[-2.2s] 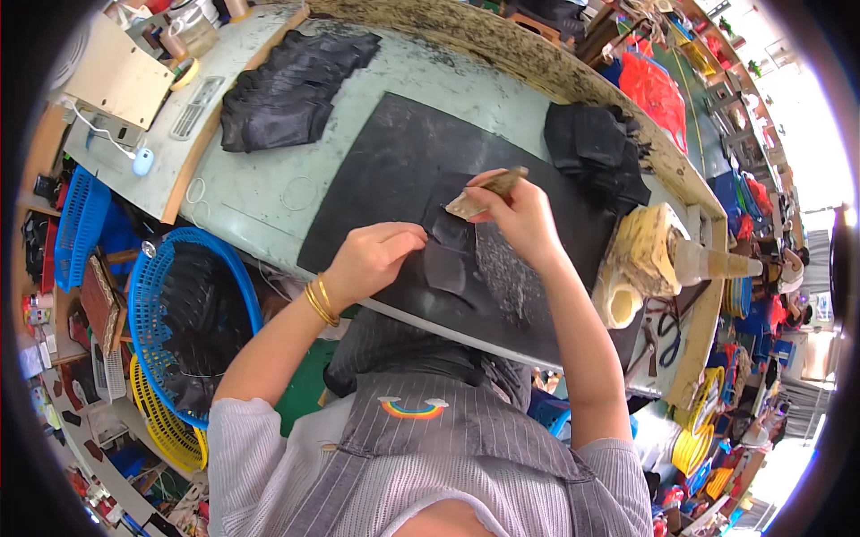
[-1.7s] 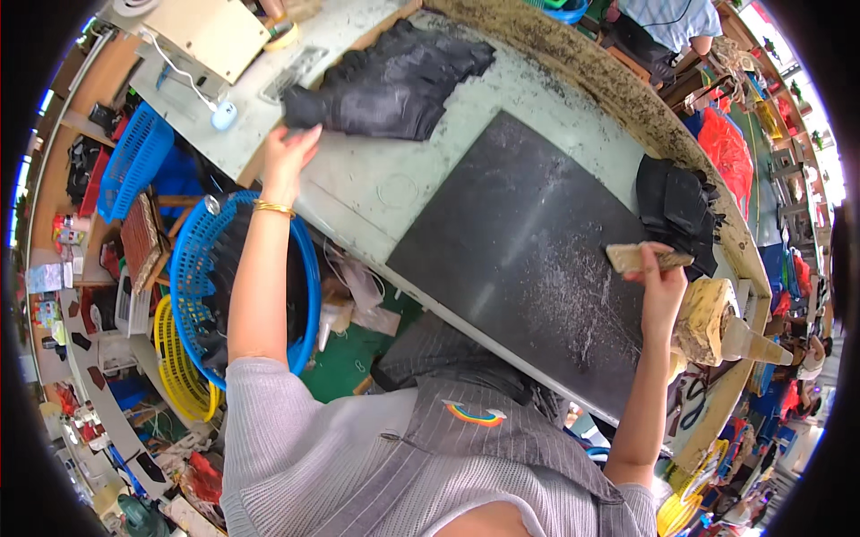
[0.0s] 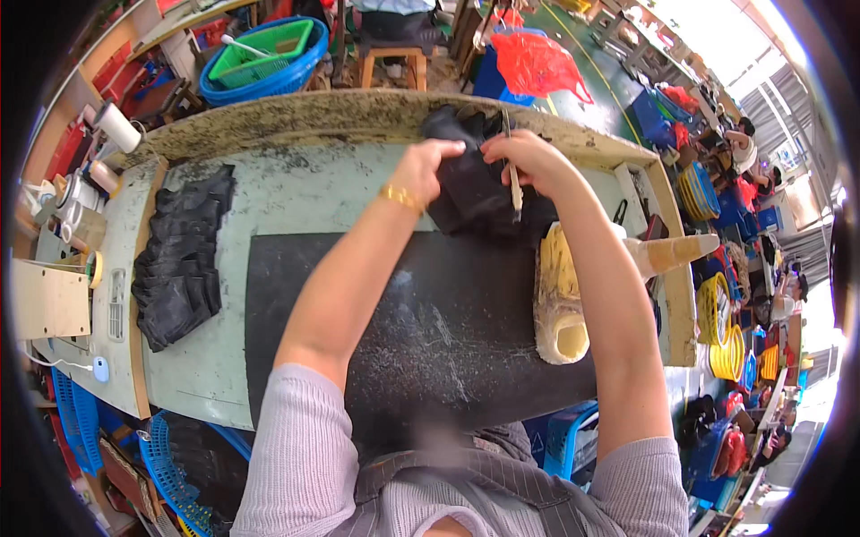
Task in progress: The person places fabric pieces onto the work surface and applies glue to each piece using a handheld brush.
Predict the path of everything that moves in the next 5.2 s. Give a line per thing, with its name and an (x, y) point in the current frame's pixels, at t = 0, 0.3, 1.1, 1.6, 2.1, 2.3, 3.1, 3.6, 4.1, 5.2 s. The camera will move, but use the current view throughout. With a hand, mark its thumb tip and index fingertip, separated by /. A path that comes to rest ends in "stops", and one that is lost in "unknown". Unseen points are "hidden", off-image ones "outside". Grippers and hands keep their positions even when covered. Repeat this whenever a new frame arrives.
wooden glue brush: (513, 175) (530, 188) (614, 352) (407, 302) (383, 277) (409, 293) (405, 306) (378, 329) (437, 397) (421, 407)
black fabric piece: (465, 175) (409, 205) (392, 388) (374, 347) (369, 346) (373, 350) (370, 351) (375, 345) (379, 346) (374, 359)
left hand: (462, 142)/(466, 144) (417, 267)/(420, 242) (367, 390)/(364, 368) (355, 343)/(328, 315) (362, 359)/(337, 332) (363, 358)/(343, 337) (334, 344)/(340, 341) (336, 338)/(344, 338) (353, 342)/(352, 331) (354, 393)/(360, 382)
right hand: (489, 155)/(484, 152) (505, 182)/(520, 180) (613, 336)/(610, 341) (395, 285)/(394, 286) (369, 270)/(380, 277) (392, 281)/(398, 287) (383, 309)/(386, 307) (366, 343)/(372, 328) (422, 404)/(432, 396) (405, 413)/(411, 404)

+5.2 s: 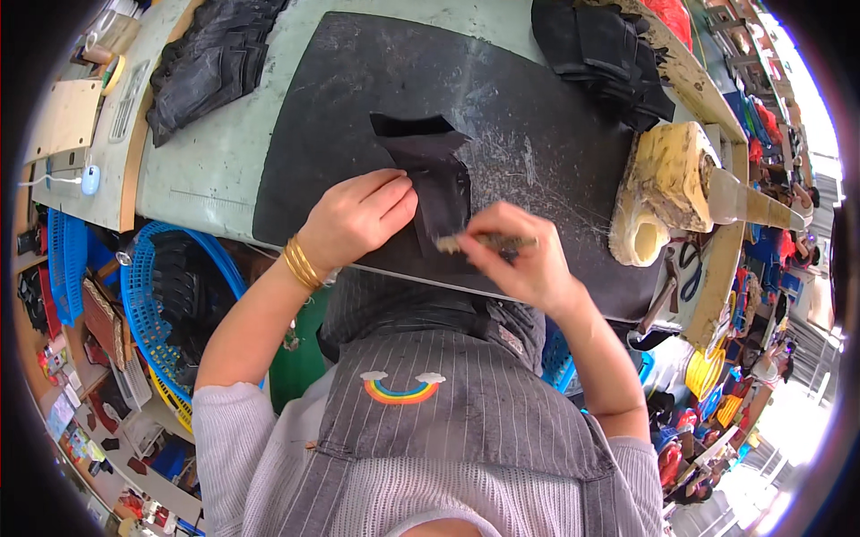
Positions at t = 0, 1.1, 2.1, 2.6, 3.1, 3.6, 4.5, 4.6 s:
wooden glue brush: (484, 243) (612, 118) (653, 209) (665, 249) (509, 134) (512, 156) (481, 139) (458, 179)
black fabric piece: (433, 177) (198, 89) stops
black fabric piece: hidden (588, 36) (502, 65) (429, 163) (445, 178) (446, 182) (446, 181) (443, 174)
left hand: (396, 212)/(409, 197) (162, 108)/(132, 121) (506, 67)/(525, 60) (424, 135)/(415, 120) (431, 145)/(405, 94) (431, 182)/(400, 122) (406, 146)/(407, 150) (402, 144)/(404, 148)
right hand: (462, 246)/(472, 237) (603, 87)/(613, 90) (622, 193)/(639, 180) (671, 237)/(664, 239) (495, 115)/(495, 124) (494, 147)/(503, 152) (452, 149)/(461, 146) (443, 190)/(443, 180)

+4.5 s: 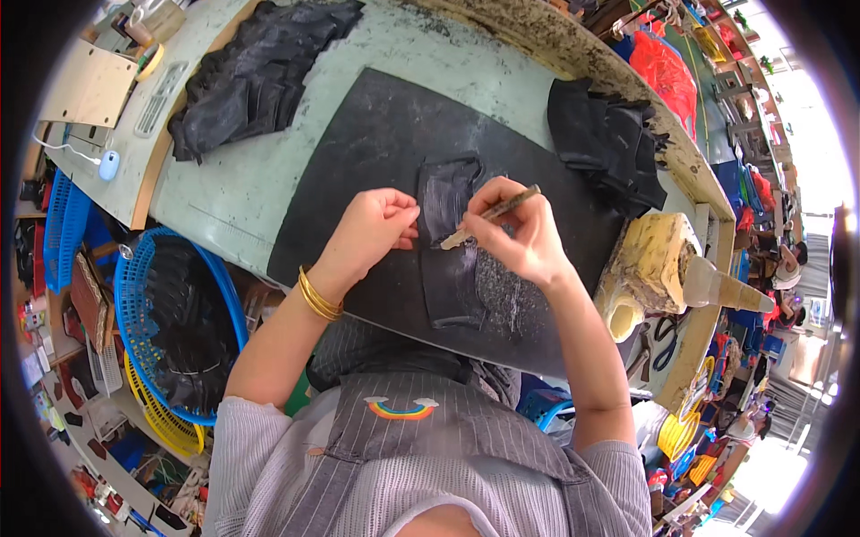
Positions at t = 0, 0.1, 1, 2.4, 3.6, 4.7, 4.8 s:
wooden glue brush: (489, 216) (464, 250) (641, 311) (578, 192) (649, 263) (505, 192) (510, 211)
black fabric piece: (450, 243) (448, 236) (455, 247) (212, 116) hidden (221, 127) (221, 127)
black fabric piece: hidden hidden (600, 131) (600, 131) (473, 203) (441, 238) (440, 244)
left hand: (420, 207)/(419, 210) (417, 205)/(416, 208) (406, 241)/(424, 238) (202, 163)/(200, 164) (395, 189)/(403, 150) (423, 202)/(408, 153) (424, 218)/(407, 165)
right hand: (463, 222)/(471, 219) (449, 257)/(450, 249) (669, 294)/(656, 284) (577, 172)/(573, 176) (654, 241)/(658, 232) (498, 186)/(495, 194) (501, 189)/(499, 200)

